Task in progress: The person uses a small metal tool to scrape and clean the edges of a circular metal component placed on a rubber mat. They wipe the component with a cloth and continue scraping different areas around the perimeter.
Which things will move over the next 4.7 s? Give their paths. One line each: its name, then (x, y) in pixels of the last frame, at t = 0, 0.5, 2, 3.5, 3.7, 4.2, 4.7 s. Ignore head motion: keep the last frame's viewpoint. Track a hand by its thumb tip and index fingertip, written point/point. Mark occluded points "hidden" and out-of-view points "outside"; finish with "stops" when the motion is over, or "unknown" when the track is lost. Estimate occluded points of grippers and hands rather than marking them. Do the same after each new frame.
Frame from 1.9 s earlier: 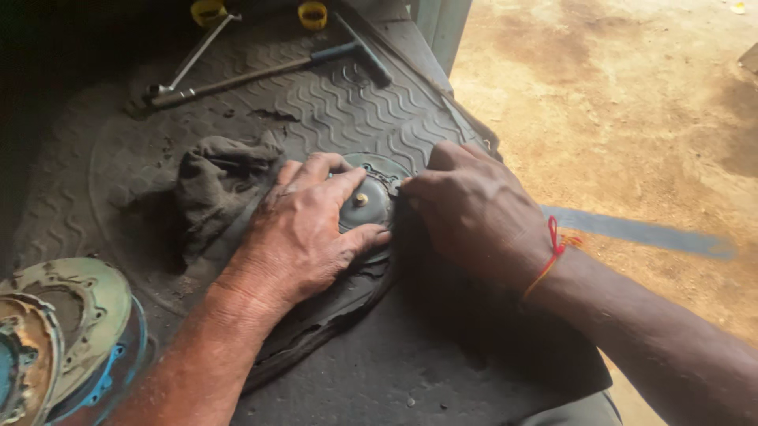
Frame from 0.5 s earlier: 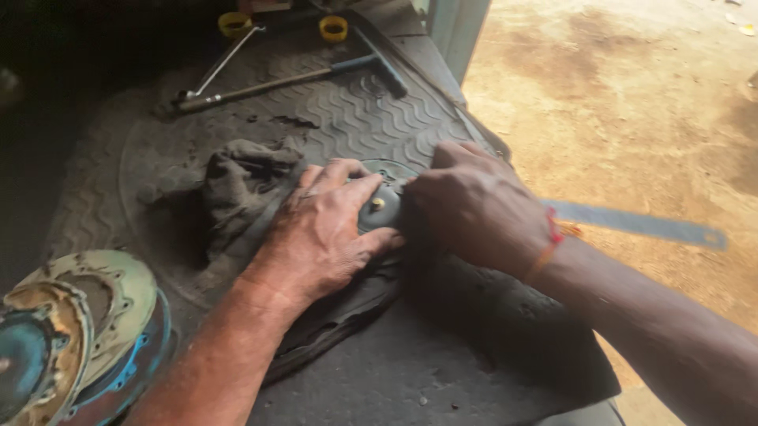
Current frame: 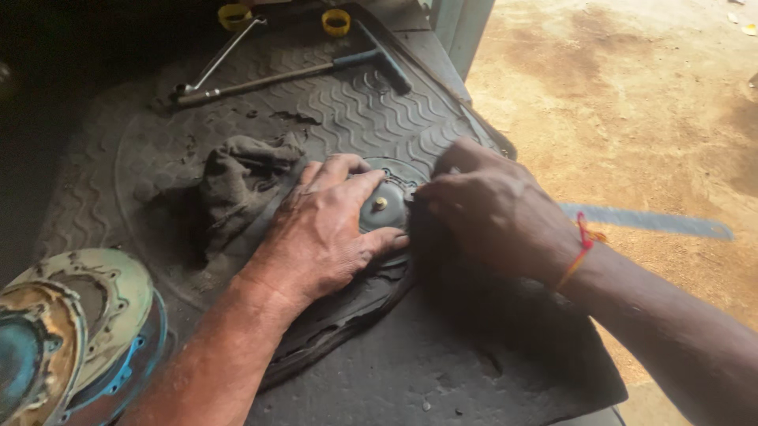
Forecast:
hacksaw blade: (576, 213) (561, 200) (531, 191) (537, 201) (540, 201) (558, 214) (551, 203)
left hand: (402, 248)/(380, 174) (402, 245)/(378, 175) (402, 247)/(364, 151) (388, 169)/(365, 161) (378, 158)/(351, 152) (359, 168)/(365, 159) (367, 176)/(359, 164)
right hand: (439, 204)/(424, 198) (427, 194)/(411, 185) (411, 192)/(396, 181) (410, 166)/(404, 150) (416, 170)/(410, 149) (443, 131)/(439, 128) (434, 143)/(425, 133)

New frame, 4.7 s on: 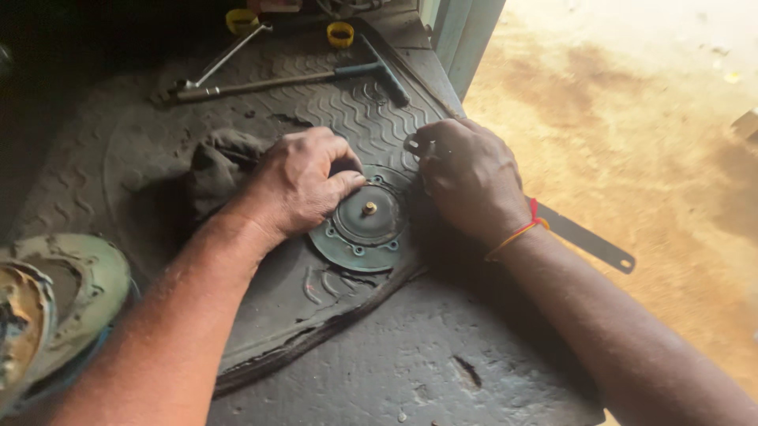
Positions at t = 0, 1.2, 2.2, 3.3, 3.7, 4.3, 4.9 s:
small grey-green metal disc with brass stud: (370, 213) (376, 215) (376, 219) (369, 235) (369, 235) (369, 235) (382, 217)
hacksaw blade: (545, 215) (535, 201) (535, 203) (522, 203) (532, 229) (407, 123) (639, 175)
left hand: (362, 181)/(354, 170) (354, 178)/(352, 167) (351, 165)/(346, 157) (418, 184)/(399, 137) (380, 148)/(384, 122) (301, 75)/(292, 59) (402, 249)/(390, 172)
right hand: (430, 151)/(421, 141) (422, 166)/(416, 151) (422, 162)/(413, 157) (406, 188)/(395, 160) (394, 189)/(387, 148) (443, 142)/(446, 128) (582, 197)/(564, 177)

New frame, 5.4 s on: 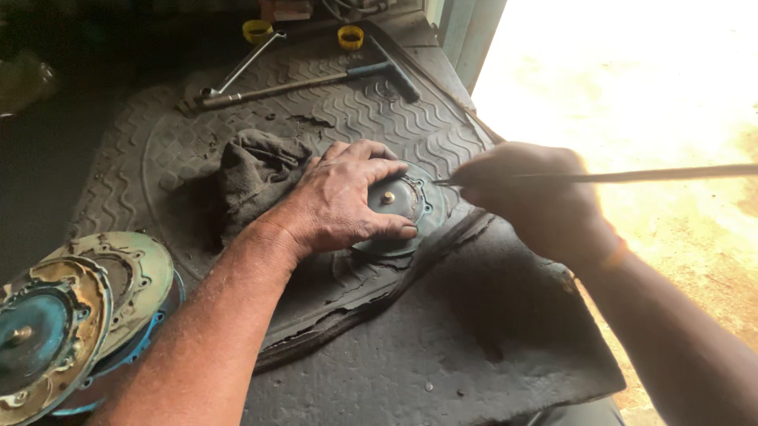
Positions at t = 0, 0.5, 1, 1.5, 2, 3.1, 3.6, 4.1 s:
hacksaw blade: (598, 178) (576, 167) (577, 149) (580, 154) (599, 145) (573, 150) (576, 151) (582, 161)
left hand: (409, 238)/(403, 166) (407, 238)/(403, 165) (408, 238)/(403, 165) (408, 238)/(404, 163) (403, 225)/(407, 175) (388, 204)/(390, 192) stops
right hand: (480, 184)/(463, 176) (450, 190)/(438, 188) (455, 182)/(444, 180) (451, 191)/(441, 186) (491, 158)/(483, 145) (450, 190)/(438, 184) (447, 184)/(431, 178) (441, 186)/(430, 182)

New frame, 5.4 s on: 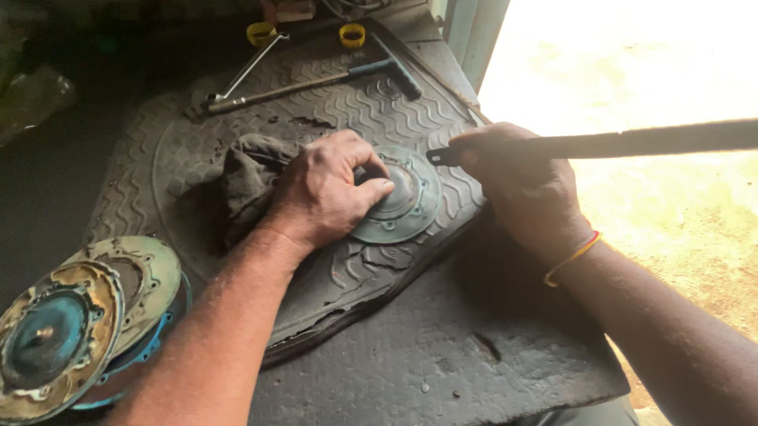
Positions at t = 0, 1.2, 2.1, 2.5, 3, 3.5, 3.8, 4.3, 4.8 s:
hacksaw blade: (586, 146) (574, 143) (559, 133) (577, 140) (584, 126) (575, 133) (575, 134) (571, 130) (560, 136)
left hand: (386, 187)/(376, 178) (398, 229)/(389, 161) (397, 224)/(389, 157) (397, 226)/(389, 156) (388, 215)/(390, 157) (383, 183)/(384, 172) (382, 177)/(376, 169) (399, 231)/(397, 157) (394, 241)/(395, 158)
right hand: (467, 157)/(460, 149) (441, 170)/(431, 166) (441, 175)/(430, 172) (447, 169)/(433, 165) (474, 138)/(466, 130) (463, 153)/(458, 144) (464, 152)/(460, 142) (457, 160)/(450, 150) (442, 175)/(433, 171)

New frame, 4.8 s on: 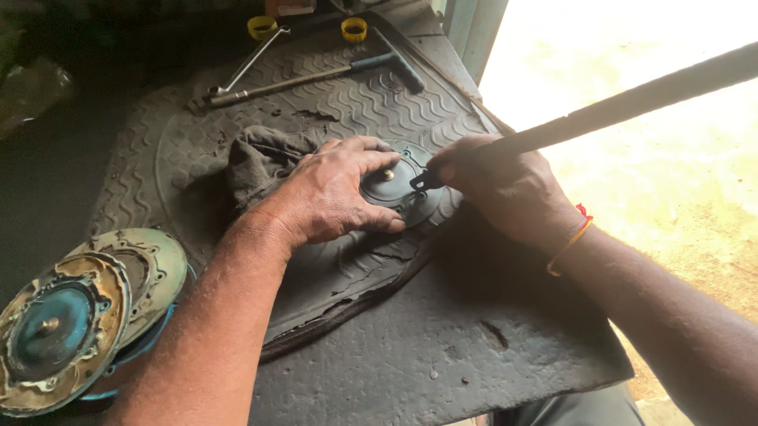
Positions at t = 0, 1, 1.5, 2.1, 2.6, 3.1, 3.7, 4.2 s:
hacksaw blade: (563, 128) (559, 130) (562, 126) (557, 131) (583, 121) (610, 134) (571, 131) (562, 136)
left hand: (397, 234)/(397, 152) (399, 232)/(398, 151) (399, 232)/(397, 150) (397, 229)/(396, 150) (393, 220)/(395, 150) (388, 171)/(385, 162) (391, 172)/(383, 166) (404, 221)/(394, 155)
right hand: (446, 167)/(436, 164) (439, 175)/(427, 172) (457, 161)/(441, 154) (446, 178)/(430, 175) (475, 139)/(468, 136) (502, 117)/(505, 112) (469, 158)/(458, 148) (456, 169)/(445, 167)

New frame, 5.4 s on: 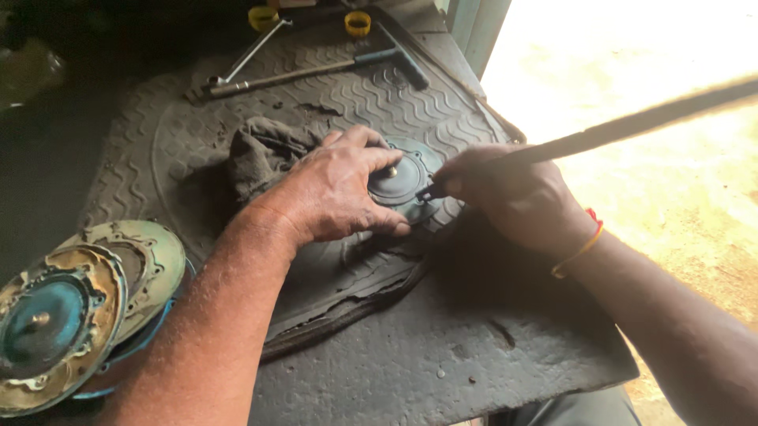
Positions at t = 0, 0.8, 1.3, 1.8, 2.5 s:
small grey-green metal disc with brass stud: (397, 178) (397, 175) (398, 178) (400, 191) (415, 220)
hacksaw blade: (568, 144) (571, 140) (590, 141) (624, 262) (610, 317)
left hand: (403, 236)/(399, 154) (401, 236)/(399, 154) (405, 240)/(401, 153) (417, 156)/(419, 141) (451, 175)/(452, 180)
right hand: (455, 184)/(446, 178) (456, 173)/(448, 169) (474, 171)/(459, 162) (510, 186)/(500, 170) (497, 254)/(463, 191)

